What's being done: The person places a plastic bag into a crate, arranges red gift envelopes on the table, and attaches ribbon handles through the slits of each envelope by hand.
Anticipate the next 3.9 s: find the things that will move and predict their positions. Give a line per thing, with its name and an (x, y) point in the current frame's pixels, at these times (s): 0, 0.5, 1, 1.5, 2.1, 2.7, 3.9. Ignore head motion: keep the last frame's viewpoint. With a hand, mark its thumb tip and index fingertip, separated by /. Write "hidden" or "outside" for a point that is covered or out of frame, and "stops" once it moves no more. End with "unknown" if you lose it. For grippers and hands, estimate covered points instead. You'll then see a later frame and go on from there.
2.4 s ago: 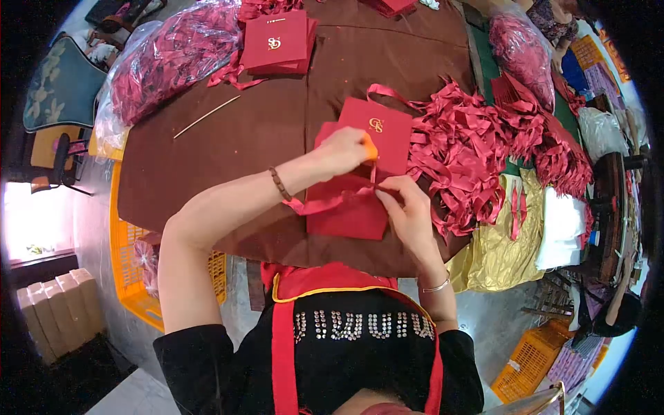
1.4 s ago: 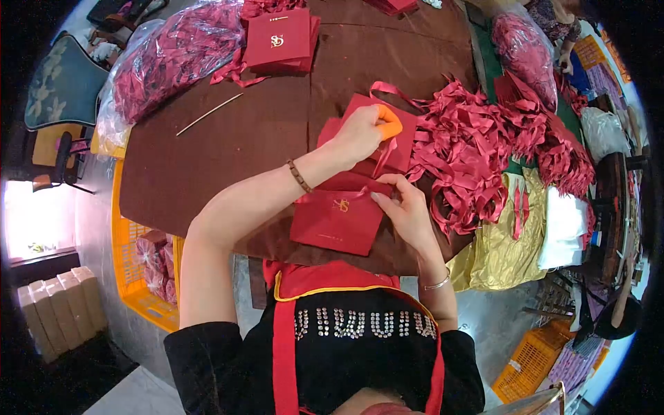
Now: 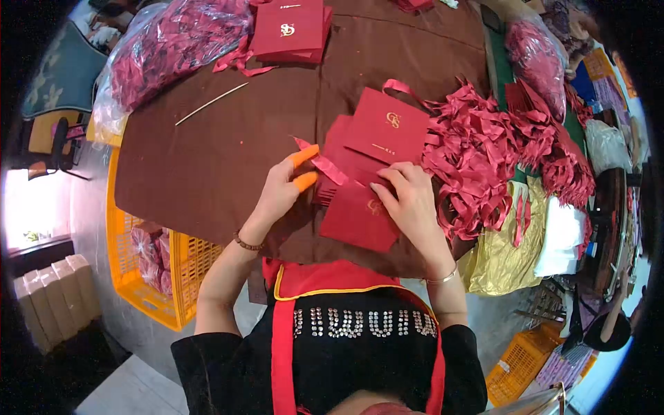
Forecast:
red gift envelope with gold logo: (362, 216) (354, 233) (362, 232) (364, 234) (365, 235) (365, 240) (338, 253)
red satin ribbon: (330, 169) (326, 205) (359, 237) (364, 240) (368, 242) (368, 247) (328, 255)
left hand: (310, 172)/(315, 153) (301, 164)/(311, 152) (347, 222)/(347, 211) (348, 221)/(352, 211) (349, 221)/(352, 214) (354, 224)/(356, 215) (338, 241)/(337, 240)
right hand: (379, 186)/(385, 173) (378, 209)/(380, 198) (378, 215)/(379, 207) (378, 217)/(377, 208) (376, 224)/(374, 212) (372, 230)/(371, 214) (360, 254)/(359, 247)

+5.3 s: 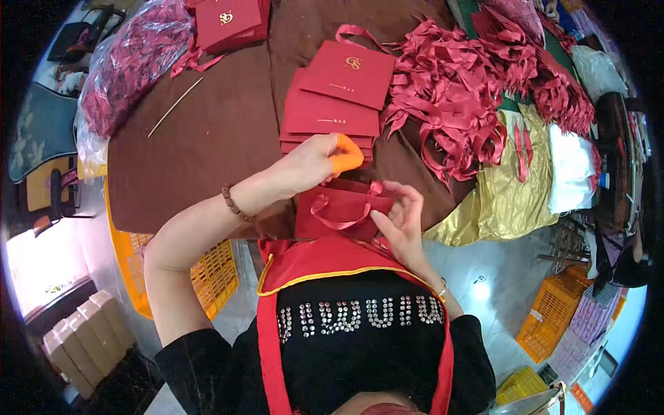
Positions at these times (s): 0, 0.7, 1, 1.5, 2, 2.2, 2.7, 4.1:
red gift envelope with gold logo: (342, 211) (326, 215) (321, 212) (378, 220) (362, 180) (363, 188) (359, 205) (356, 205)
red satin ribbon: (340, 223) (330, 220) (344, 173) (412, 202) (399, 159) (381, 141) (357, 141) (348, 143)
left hand: (354, 156)/(356, 160) (375, 181)/(358, 182) (368, 138)/(341, 134) (355, 154)/(365, 139) (320, 165)/(317, 140) (322, 194)/(313, 159) (321, 207)/(311, 200) (250, 176)/(248, 167)
right hand: (373, 215)/(381, 189) (346, 225)/(353, 202) (344, 224)/(351, 200) (429, 192)/(395, 188) (422, 179)/(415, 166) (402, 180)/(408, 159) (424, 158)/(429, 146) (367, 189)/(373, 173)

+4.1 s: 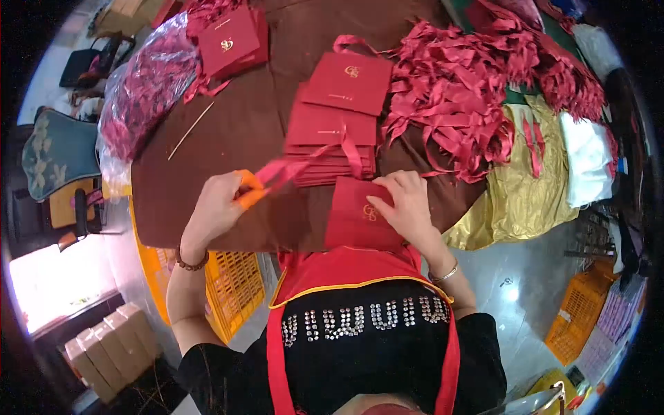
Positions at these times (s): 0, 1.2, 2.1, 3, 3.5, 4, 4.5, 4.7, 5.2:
red gift envelope with gold logo: (363, 215) (366, 216) (373, 218) (375, 218) (375, 219) (380, 224) (376, 231) (367, 230) (366, 230)
red satin ribbon: (352, 156) (352, 156) (356, 161) (360, 158) (361, 158) (366, 158) (362, 152) (367, 156) (374, 157)
red satin ribbon: (285, 168) (271, 192) (283, 203) (293, 205) (299, 201) (300, 197) (296, 193) (291, 188) (292, 188)
left hand: (258, 193)/(256, 185) (343, 210)/(340, 197) (367, 215)/(365, 210) (382, 214)/(379, 209) (390, 217)/(384, 215) (394, 226)/(388, 216) (385, 219)/(385, 207) (386, 212)/(384, 209) (390, 211)/(383, 208)
right hand: (373, 199)/(378, 182) (398, 209)/(398, 189) (405, 219)/(407, 209) (408, 211)/(410, 210) (408, 217)/(408, 213) (409, 228)/(410, 218) (402, 229)/(401, 219) (400, 228)/(399, 218) (401, 222)/(404, 214)

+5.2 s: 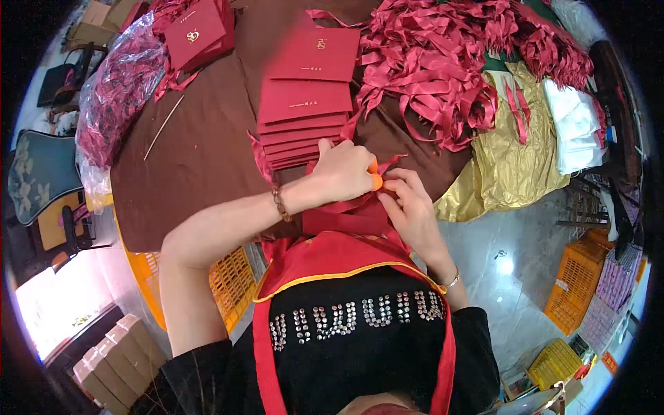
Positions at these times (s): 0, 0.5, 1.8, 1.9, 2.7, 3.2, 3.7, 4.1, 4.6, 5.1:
red gift envelope with gold logo: (348, 207) (348, 202) (340, 194) (341, 195) (342, 195) (341, 194) (343, 194) stops
red satin ribbon: (350, 130) (383, 164) (355, 125) (356, 126) (356, 127) (355, 125) (353, 129) stops
red satin ribbon: (266, 171) (342, 205) (281, 184) (280, 195) (295, 167) (295, 184) (340, 214) (336, 211) (338, 211) (350, 212)
left hand: (371, 185)/(364, 183) (362, 124)/(360, 118) (238, 184)/(239, 175) (241, 196)/(245, 190) (226, 152)/(241, 135) (221, 148)/(246, 148) (330, 175)/(332, 171) (323, 177)/(322, 169) (323, 180)/(322, 172) (331, 184)/(331, 177)
right hand: (384, 196)/(386, 187) (384, 192)/(385, 184) (357, 170)/(356, 158) (356, 171)/(357, 157) (357, 172)/(356, 159) (355, 173)/(355, 158) (353, 173)/(354, 160) (352, 173)/(352, 161) (349, 175)/(352, 163) (350, 181)/(351, 170)

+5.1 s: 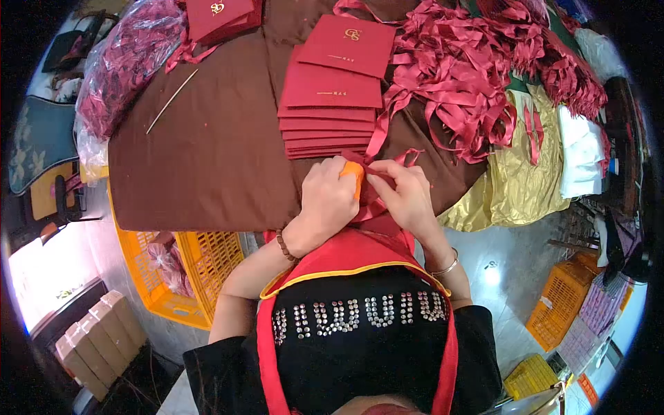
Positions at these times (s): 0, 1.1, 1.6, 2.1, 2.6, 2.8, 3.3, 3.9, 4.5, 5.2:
red gift envelope with gold logo: (365, 197) (344, 205) (341, 206) (362, 201) (348, 204) (349, 204) (341, 203) (299, 136) (144, 162) (146, 136)
red satin ribbon: (380, 131) (389, 167) (388, 170) (388, 157) (375, 170) (379, 170) (350, 158) (213, 137) (136, 133) (145, 105)
red satin ribbon: (368, 212) (338, 213) (344, 195) (365, 208) (348, 215) (349, 213) (364, 147) (324, 100) (141, 137) (146, 114)
left hand: (351, 182)/(353, 174) (345, 188)/(360, 171) (354, 165)/(369, 138) (374, 138)/(386, 130) (395, 143)/(390, 141) (397, 153)/(393, 156) (375, 91)/(374, 98) (260, 156)/(255, 108) (157, 165)/(153, 148) (160, 142)/(153, 124)
right hand: (372, 181)/(374, 169) (357, 202)/(360, 193) (355, 208)/(357, 201) (405, 181)/(406, 164) (382, 200)/(384, 174) (373, 204)/(381, 170) (362, 214)/(356, 189) (371, 176)/(360, 155) (361, 176)/(355, 164) (359, 172)/(354, 160)

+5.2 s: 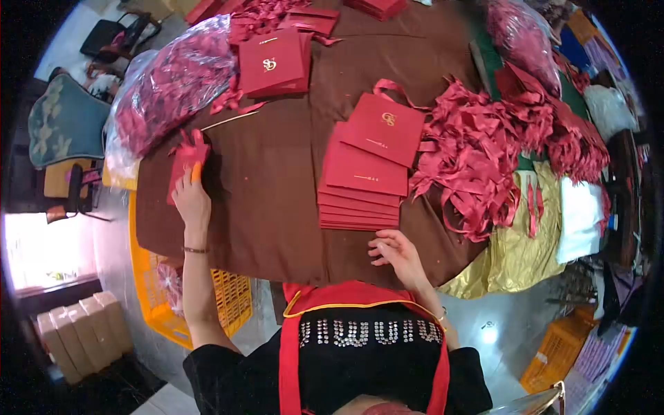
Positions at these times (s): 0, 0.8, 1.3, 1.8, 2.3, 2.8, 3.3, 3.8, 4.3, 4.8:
red gift envelope with gold logo: (383, 129) (384, 125) (403, 223) (399, 254) (396, 251) (391, 253) (398, 255) (397, 255) stops
red satin ribbon: (388, 85) (388, 85) (388, 85) (382, 95) (324, 105) (327, 173) (329, 236) (338, 238) (338, 243) (343, 243)
left hand: (199, 182)/(195, 164) (357, 119)/(347, 86) (383, 159)/(393, 140) (420, 137)/(427, 129) (286, 39)/(309, 29) (348, 178)/(354, 174) (405, 254)/(411, 247) (412, 256)/(415, 245) (415, 259)/(420, 249) (418, 262)/(430, 249)
right hand: (380, 246)/(377, 234) (412, 213)/(410, 204) (424, 214)/(443, 187) (435, 240)/(442, 231) (425, 247)/(430, 230) (420, 249)/(428, 228) (425, 259)/(429, 247) (426, 261)/(427, 254) stops

